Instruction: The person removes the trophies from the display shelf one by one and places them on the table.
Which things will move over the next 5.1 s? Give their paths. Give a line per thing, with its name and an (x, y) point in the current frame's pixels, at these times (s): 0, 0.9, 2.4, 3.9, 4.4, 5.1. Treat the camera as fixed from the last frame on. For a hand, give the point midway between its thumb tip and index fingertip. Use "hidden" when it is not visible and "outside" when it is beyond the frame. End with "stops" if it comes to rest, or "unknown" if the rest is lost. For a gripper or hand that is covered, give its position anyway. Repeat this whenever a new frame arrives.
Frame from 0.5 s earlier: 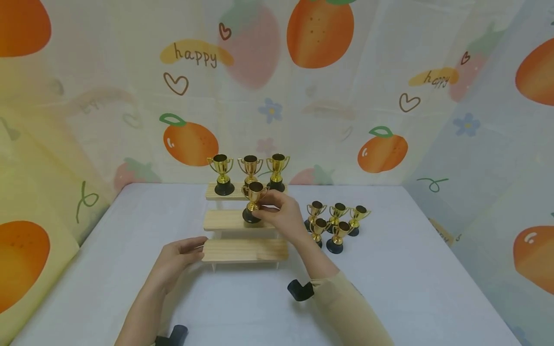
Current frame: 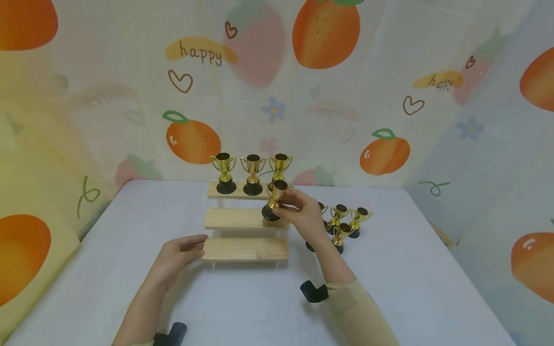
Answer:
small gold trophy with black base: (275, 200) (310, 198) (368, 208) (368, 234) (366, 238) (363, 239)
right hand: (271, 204) (304, 203) (361, 211) (362, 237) (360, 239) (356, 242)

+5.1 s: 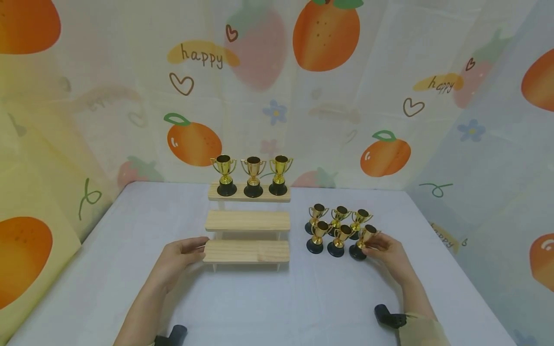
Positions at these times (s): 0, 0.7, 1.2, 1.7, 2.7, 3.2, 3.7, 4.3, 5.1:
right hand: (357, 244) (357, 247) (356, 247) (359, 245) (366, 220) (341, 211) (307, 199) (290, 183) (278, 177)

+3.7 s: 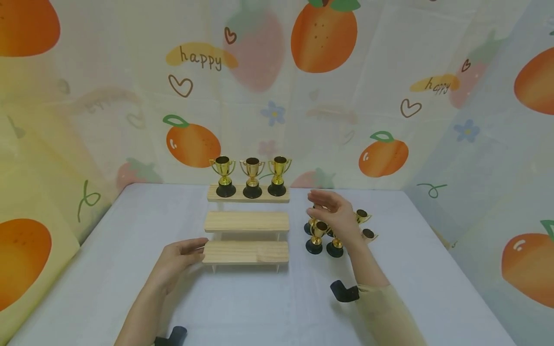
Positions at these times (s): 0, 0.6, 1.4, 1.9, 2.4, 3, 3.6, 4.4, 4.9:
small gold trophy with black base: (278, 176) (278, 176) (278, 176) (278, 176) (277, 176) (281, 176) (291, 180) (304, 198) (314, 212)
right hand: (305, 199) (289, 184) (276, 178) (274, 179) (273, 179) (276, 180) (284, 184) (299, 202) (307, 217)

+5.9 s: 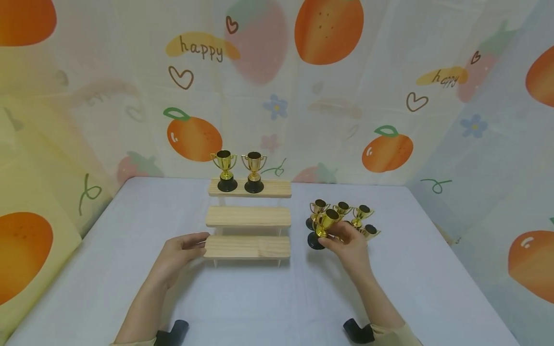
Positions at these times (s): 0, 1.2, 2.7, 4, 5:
small gold trophy with black base: (323, 228) (322, 246) (322, 254) (327, 250) (327, 250)
right hand: (317, 234) (315, 251) (315, 255) (325, 230) (281, 196)

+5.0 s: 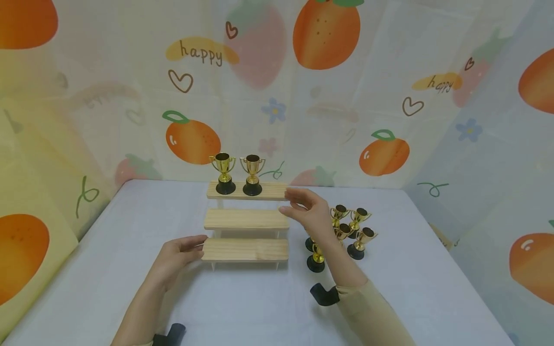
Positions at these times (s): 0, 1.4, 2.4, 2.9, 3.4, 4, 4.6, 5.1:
small pale gold trophy with black base: (252, 175) (250, 175) (255, 175) (268, 174) (292, 183) (311, 198) (346, 212) (355, 228)
right hand: (279, 198) (247, 176) (251, 176) (262, 176) (285, 185) (304, 200) (339, 216) (347, 231)

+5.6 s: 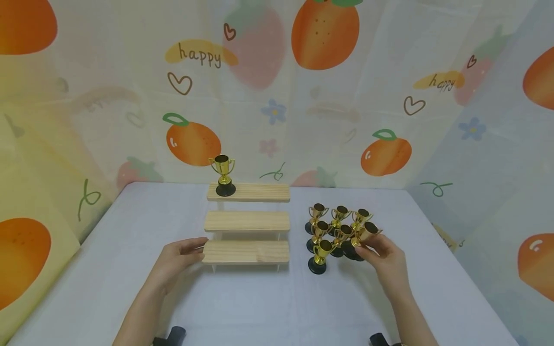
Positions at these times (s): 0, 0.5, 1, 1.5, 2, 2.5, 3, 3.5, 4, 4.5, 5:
small pale gold trophy with black base: (360, 239) (351, 249) (349, 254) (346, 257) (346, 258) stops
right hand: (351, 244) (344, 253) (342, 257) (340, 259) (339, 261) (339, 263) (338, 263) (340, 252) (344, 236) (331, 227) (297, 213)

